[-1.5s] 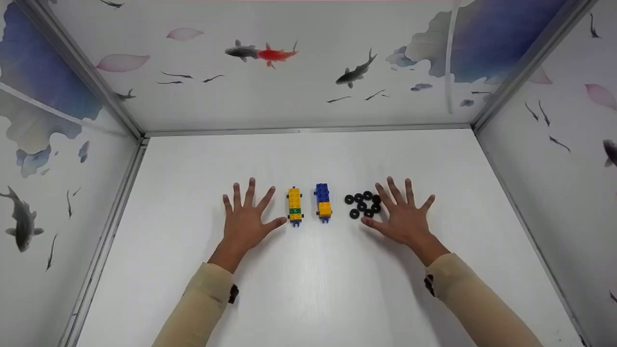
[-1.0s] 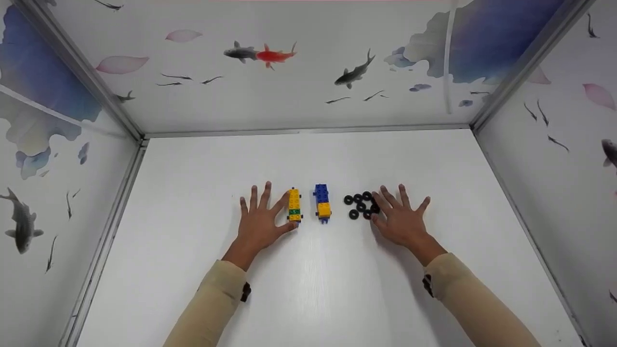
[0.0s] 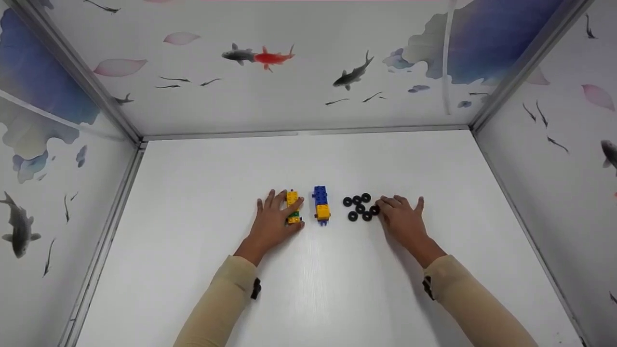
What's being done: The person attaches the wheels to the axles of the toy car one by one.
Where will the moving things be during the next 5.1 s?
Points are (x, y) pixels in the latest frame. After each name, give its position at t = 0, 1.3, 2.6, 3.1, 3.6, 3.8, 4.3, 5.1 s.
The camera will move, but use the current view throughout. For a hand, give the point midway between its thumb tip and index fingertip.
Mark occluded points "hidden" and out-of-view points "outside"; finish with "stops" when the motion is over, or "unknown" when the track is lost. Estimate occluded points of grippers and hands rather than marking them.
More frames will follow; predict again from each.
yellow toy car with green stripe: (293, 208) (291, 205) (295, 205) (298, 207) (302, 208) (305, 209) stops
black toy wheel: hidden hidden hidden (347, 196) (325, 195) (318, 196) stops
left hand: (308, 211) (308, 209) (299, 194) (302, 197) (307, 199) (310, 199) stops
right hand: (384, 209) (384, 207) (362, 200) (349, 197) (326, 197) (321, 198) stops

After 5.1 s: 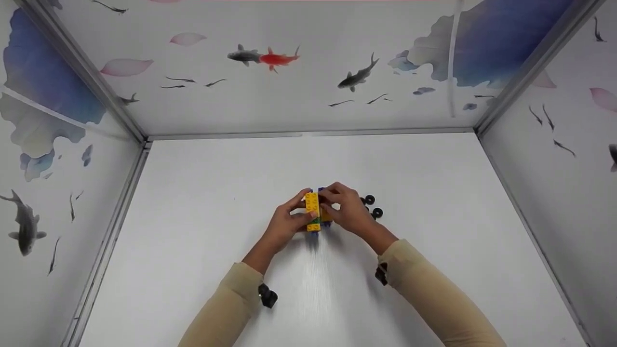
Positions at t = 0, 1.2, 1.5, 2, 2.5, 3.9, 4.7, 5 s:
black toy wheel: (378, 212) (378, 212) (378, 212) (378, 212) (378, 211) (365, 210) (340, 215) (332, 217)
left hand: (318, 201) (322, 213) (323, 216) (318, 215) stops
right hand: (323, 201) (323, 203) (324, 202) (343, 204) (370, 208) (368, 211) (341, 217) (333, 220)

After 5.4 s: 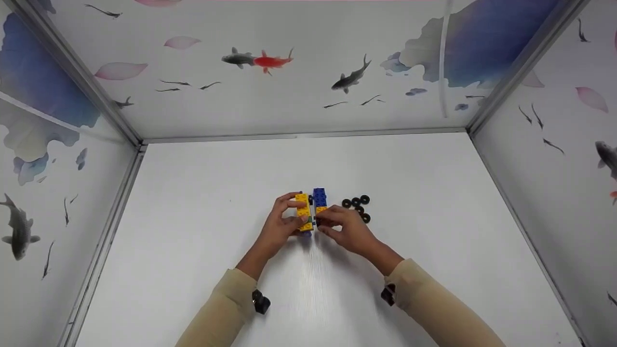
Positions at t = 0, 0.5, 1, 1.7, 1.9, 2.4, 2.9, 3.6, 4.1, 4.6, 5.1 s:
black toy wheel: (311, 200) (310, 198) (312, 197) (313, 198) (313, 198) hidden hidden hidden (312, 226) (298, 228) (297, 228)
black toy wheel: (319, 221) (316, 220) (317, 219) (318, 220) (318, 220) (321, 224) (321, 226) (300, 220) (298, 211) (296, 202) (296, 202)
left hand: (312, 211) (312, 211) (314, 211) (316, 211) (316, 210) (315, 204) (313, 205) (298, 197) (298, 192) (307, 195) (311, 201)
right hand: (321, 224) (319, 223) (320, 222) (318, 224) (318, 222) (319, 200) (315, 194) (323, 201) (318, 219) (311, 231) (311, 231)

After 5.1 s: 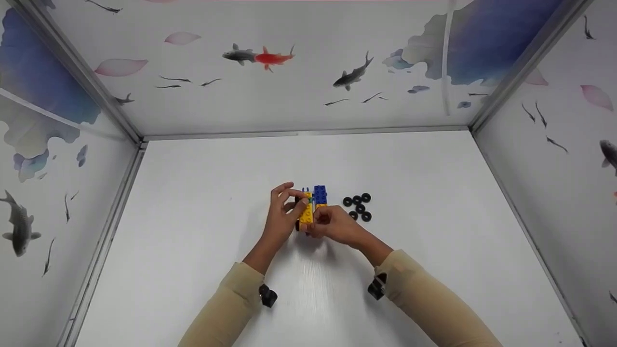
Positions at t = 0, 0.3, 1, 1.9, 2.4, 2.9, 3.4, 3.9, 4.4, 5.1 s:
black toy wheel: (365, 198) (365, 198) (365, 198) (365, 198) (371, 200) (374, 204) (362, 197) (333, 197) (319, 198) (318, 198)
right hand: (312, 229) (312, 226) (315, 227) (367, 202) (375, 204) (376, 209) (362, 200) (334, 201) (323, 199) (322, 199)

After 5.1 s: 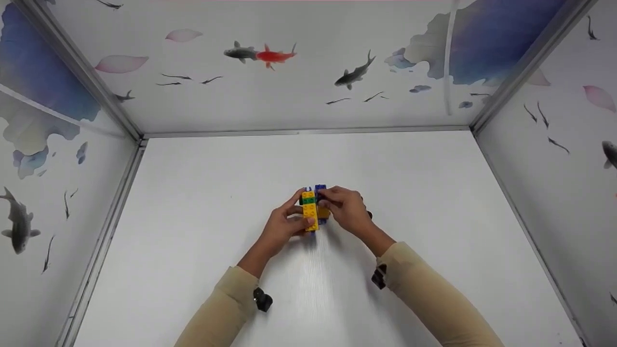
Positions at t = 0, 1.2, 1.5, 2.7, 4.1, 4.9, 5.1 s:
left hand: (314, 204) (315, 206) (316, 205) (324, 221) (318, 218) stops
right hand: (323, 198) (324, 199) (323, 198) (325, 202) (368, 217) (364, 213) (358, 212)

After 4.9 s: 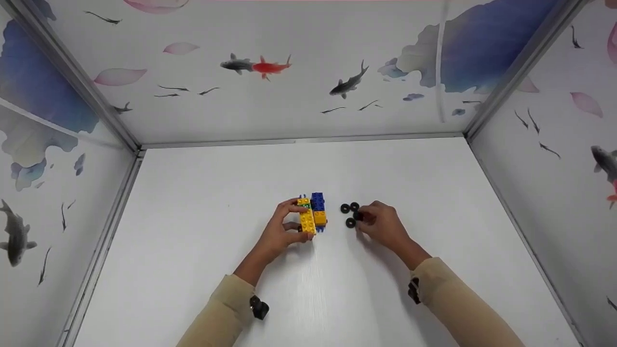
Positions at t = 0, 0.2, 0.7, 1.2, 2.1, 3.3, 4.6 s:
yellow toy car with green stripe: (307, 216) (306, 216) (306, 214) (307, 213) (306, 213) (307, 214) (283, 215)
black toy wheel: (300, 228) (299, 228) (299, 227) (300, 225) (300, 225) (300, 227) (276, 226)
black toy wheel: (359, 216) (353, 217) (338, 217) (325, 221) (320, 223) (319, 225) (292, 224)
left hand: (315, 224) (315, 223) (314, 222) (315, 220) (314, 219) (317, 221) (294, 220)
right hand: (361, 220) (355, 220) (339, 221) (326, 225) (321, 226) (320, 228) (325, 221)

